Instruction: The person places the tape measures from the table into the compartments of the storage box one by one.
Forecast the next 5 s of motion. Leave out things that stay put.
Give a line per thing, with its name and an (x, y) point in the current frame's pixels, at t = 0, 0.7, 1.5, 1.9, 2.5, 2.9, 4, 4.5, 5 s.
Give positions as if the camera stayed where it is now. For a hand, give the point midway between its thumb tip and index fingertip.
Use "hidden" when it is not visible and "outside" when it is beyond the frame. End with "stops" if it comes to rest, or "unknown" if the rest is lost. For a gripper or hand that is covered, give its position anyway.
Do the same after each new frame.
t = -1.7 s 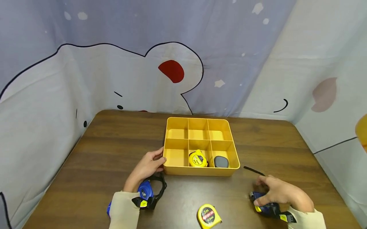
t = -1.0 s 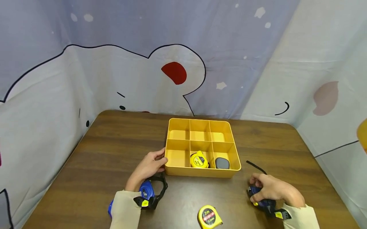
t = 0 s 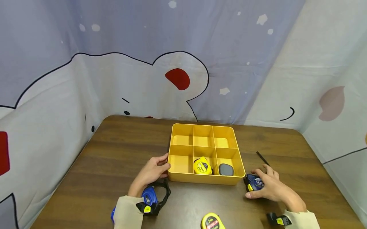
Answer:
dark navy 5m tape measure: (254, 183) (255, 182) (254, 182) (254, 182) (254, 183) (261, 176) (241, 156) (217, 157) (195, 162)
right hand: (247, 181) (249, 182) (248, 183) (248, 183) (248, 183) (251, 176) (232, 158) (210, 160) (192, 163)

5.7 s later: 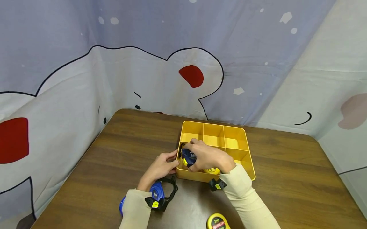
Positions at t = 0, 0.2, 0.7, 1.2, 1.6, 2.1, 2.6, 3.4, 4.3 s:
right hand: (185, 160) (183, 160) (181, 161) (182, 161) (184, 164) (185, 165) (181, 163) (195, 160) (249, 153)

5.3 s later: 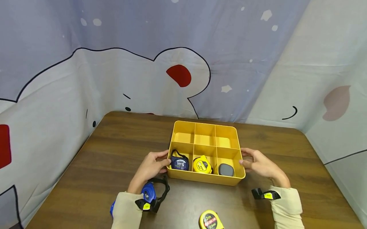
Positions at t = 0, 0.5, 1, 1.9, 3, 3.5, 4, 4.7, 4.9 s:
yellow 2m tape measure with black and red label: (210, 221) (210, 221) (210, 221) hidden (217, 219) (219, 191) (212, 170) (211, 154) (214, 151)
left hand: (171, 155) (170, 153) (214, 190) outside (221, 224) (220, 195) (213, 171) (211, 157) (214, 154)

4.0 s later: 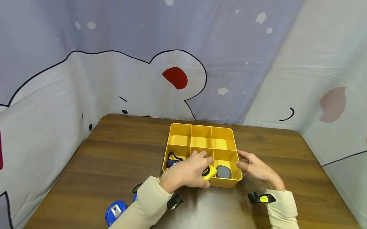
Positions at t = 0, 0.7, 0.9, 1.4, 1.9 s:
yellow 2m tape measure with black and red label: (209, 172) (208, 157) (210, 153) (217, 147) hidden
left hand: (209, 174) (207, 160) (210, 156) (217, 151) unknown

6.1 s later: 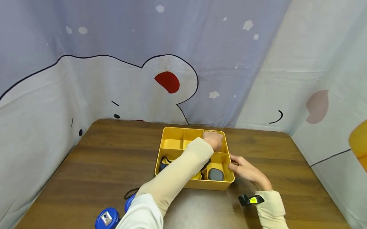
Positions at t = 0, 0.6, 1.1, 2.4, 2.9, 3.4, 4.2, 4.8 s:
blue tape measure with black strap: (130, 204) (130, 204) hidden (139, 200) (139, 198) (137, 191) (136, 195) (136, 192)
left hand: (217, 146) (217, 145) (217, 149) (147, 189) (143, 185) (136, 171) (144, 187) (141, 185)

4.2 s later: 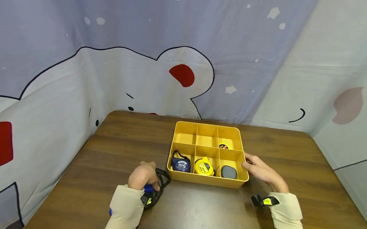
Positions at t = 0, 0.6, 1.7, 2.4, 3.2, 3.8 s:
blue tape measure with black strap: (149, 188) (149, 184) (146, 169) (143, 165) (144, 152) hidden
left hand: (156, 181) (154, 178) (150, 162) (148, 158) (150, 147) unknown

